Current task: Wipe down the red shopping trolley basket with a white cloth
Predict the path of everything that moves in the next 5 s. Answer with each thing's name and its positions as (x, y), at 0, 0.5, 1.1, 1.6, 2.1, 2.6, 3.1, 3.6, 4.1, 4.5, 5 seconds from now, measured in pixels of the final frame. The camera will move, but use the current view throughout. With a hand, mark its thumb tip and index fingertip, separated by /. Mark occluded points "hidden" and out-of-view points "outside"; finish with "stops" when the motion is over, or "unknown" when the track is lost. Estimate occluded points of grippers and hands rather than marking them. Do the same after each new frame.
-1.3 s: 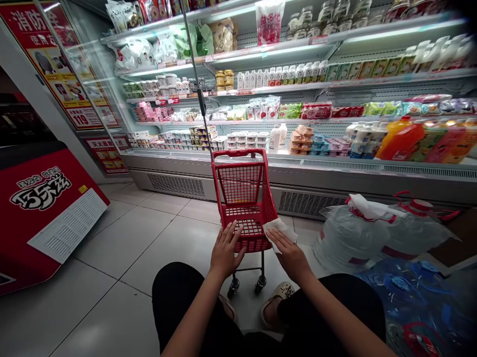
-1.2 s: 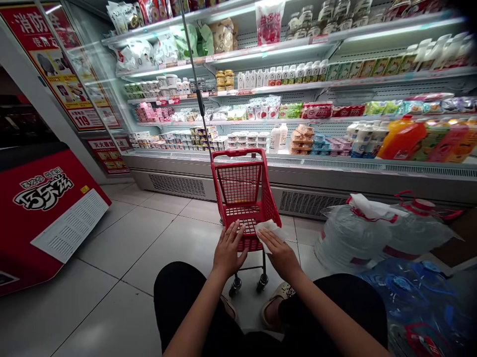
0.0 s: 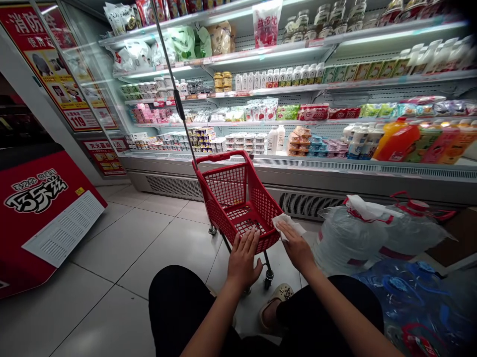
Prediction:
small red shopping trolley: (238, 206) (239, 206) (241, 205) (243, 201) (243, 203) (240, 206) (233, 210) (230, 213) (233, 212) stops
white cloth: (287, 225) (281, 231) (270, 237) (291, 228) (287, 229) (294, 227) (273, 219) (269, 218) (276, 216) (257, 215) (246, 214)
left hand: (258, 258)/(260, 232) (252, 258)/(252, 231) (246, 248)/(254, 226) (252, 231)/(258, 213) (274, 239)/(273, 215) (258, 230)/(258, 210) (256, 232)/(256, 211) (260, 237)/(257, 212) (239, 223)/(234, 207) (232, 229)/(235, 208) (234, 227)/(236, 206)
right hand: (286, 239)/(276, 223) (287, 248)/(270, 230) (275, 263)/(259, 239) (289, 242)/(279, 225) (281, 242)/(273, 222) (288, 238)/(283, 220) (269, 233)/(260, 215) (264, 230)/(258, 214) (267, 223)/(264, 212) (253, 226)/(245, 212) (238, 222)/(232, 210)

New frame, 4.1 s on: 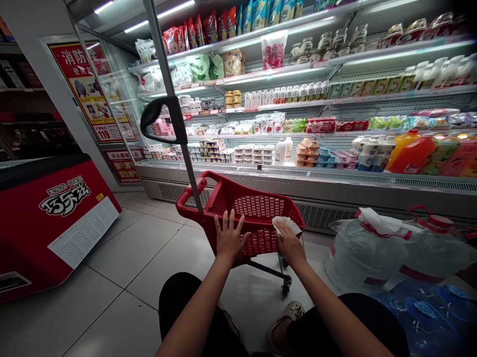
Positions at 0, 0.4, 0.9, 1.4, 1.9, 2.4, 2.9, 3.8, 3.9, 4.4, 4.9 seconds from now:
small red shopping trolley: (243, 220) (246, 220) (246, 220) (248, 220) (246, 223) (248, 223) (250, 220) (256, 219) (257, 217) (267, 213) (271, 209)
white cloth: (285, 226) (266, 224) (256, 222) (277, 224) (249, 221) (224, 217) (226, 214) (243, 216) (250, 218) (258, 215) (261, 212)
left hand: (249, 232)/(244, 216) (242, 237)/(245, 216) (244, 235)/(246, 215) (229, 236)/(237, 216) (209, 230)/(214, 211) (207, 227)/(210, 206) (211, 225)/(214, 206) (217, 225)/(229, 208) (221, 225)/(233, 207) (244, 223)/(252, 204) (251, 220)/(257, 200)
right hand: (277, 233)/(273, 221) (263, 235)/(254, 221) (248, 230)/(242, 218) (268, 227)/(263, 219) (243, 228)/(237, 217) (216, 226)/(209, 213) (218, 223)/(211, 209) (238, 227)/(232, 212) (244, 228)/(241, 212) (246, 229)/(250, 212) (243, 224)/(250, 208)

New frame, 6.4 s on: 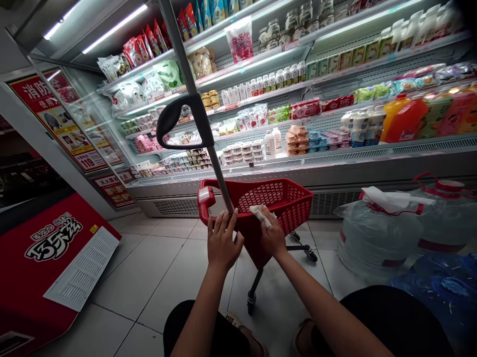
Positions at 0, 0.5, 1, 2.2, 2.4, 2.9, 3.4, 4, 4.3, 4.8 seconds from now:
white cloth: (261, 214) (247, 222) (263, 206) (249, 220) (251, 219) (250, 220) (254, 221) (258, 223) (250, 223) (249, 224)
left hand: (237, 232)/(238, 211) (238, 234)/(238, 213) (241, 236)/(243, 214) (241, 237)/(242, 216) (241, 237)/(242, 216) (239, 238)/(241, 215) (240, 237)/(241, 215) (238, 238)/(242, 217) (228, 237)/(234, 216) (237, 242)/(240, 219)
right hand: (264, 222)/(260, 206) (248, 229)/(242, 214) (261, 210)/(256, 196) (248, 233)/(239, 217) (247, 235)/(238, 218) (253, 232)/(243, 216) (255, 231)/(245, 216) (258, 227)/(249, 217) (255, 229)/(243, 217) (251, 231)/(240, 218)

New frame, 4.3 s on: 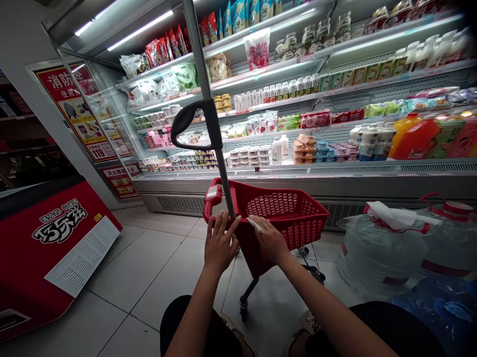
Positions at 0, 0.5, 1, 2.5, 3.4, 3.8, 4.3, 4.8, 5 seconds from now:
small red shopping trolley: (265, 221) (256, 221) (249, 222) (244, 228) (244, 228) (242, 226) (245, 225) stops
white cloth: (255, 224) (254, 225) (268, 227) (265, 236) (284, 234) (277, 236) (294, 242) (298, 249) (316, 232)
left hand: (233, 236)/(241, 216) (240, 242)/(245, 219) (239, 242)/(244, 221) (242, 255)/(249, 233) (245, 254)/(250, 231) (242, 253)/(248, 232) (236, 246)/(241, 228) (242, 253)/(247, 230) (244, 253)/(248, 229)
right hand: (259, 231)/(248, 217) (255, 232)/(245, 219) (266, 230)/(259, 221) (278, 253)/(262, 238) (293, 250)/(280, 234) (290, 245)/(275, 230) (306, 249)/(299, 236) (307, 243)/(304, 252) (332, 226)/(332, 241)

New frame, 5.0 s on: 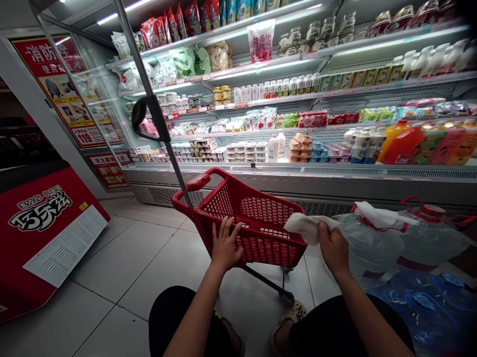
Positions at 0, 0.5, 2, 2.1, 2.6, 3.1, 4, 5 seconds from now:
white cloth: (307, 227) (317, 221) (284, 237) (275, 234) (277, 234) (284, 235) (276, 238) (264, 251)
left hand: (237, 246)/(242, 223) (241, 247)/(246, 223) (245, 247)/(248, 222) (244, 246)/(247, 222) (241, 249)/(246, 224) (239, 249)/(244, 225) (228, 241)/(235, 220) (248, 261)/(256, 239)
right hand: (322, 222)/(321, 236) (323, 214)/(327, 214) (288, 249)/(276, 229) (282, 246)/(268, 227) (282, 241)/(271, 233) (291, 242)/(283, 239) (283, 242)/(274, 237) (273, 261)/(260, 245)

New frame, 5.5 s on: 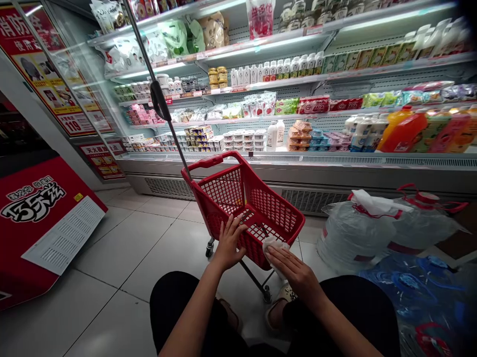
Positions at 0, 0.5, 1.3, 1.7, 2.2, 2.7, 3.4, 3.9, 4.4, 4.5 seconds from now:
white cloth: (274, 247) (262, 243) (267, 245) (283, 236) (271, 241) (256, 244) (258, 247) (276, 235) (259, 245) (251, 248)
left hand: (240, 246)/(249, 229) (245, 247)/(252, 223) (252, 233)/(245, 216) (238, 231)/(231, 213) (239, 240)/(239, 223) (239, 241)/(243, 221) (231, 243)/(239, 224) (222, 244)/(232, 228) (225, 241)/(232, 224) (228, 240)/(234, 224)
right hand: (282, 265)/(267, 254) (273, 253)/(258, 238) (270, 260)/(257, 248) (292, 248)/(279, 237) (282, 253)/(267, 242) (260, 258)/(245, 246) (262, 260)/(247, 248) (287, 238)/(272, 234) (270, 261)/(257, 249) (257, 258)/(245, 246)

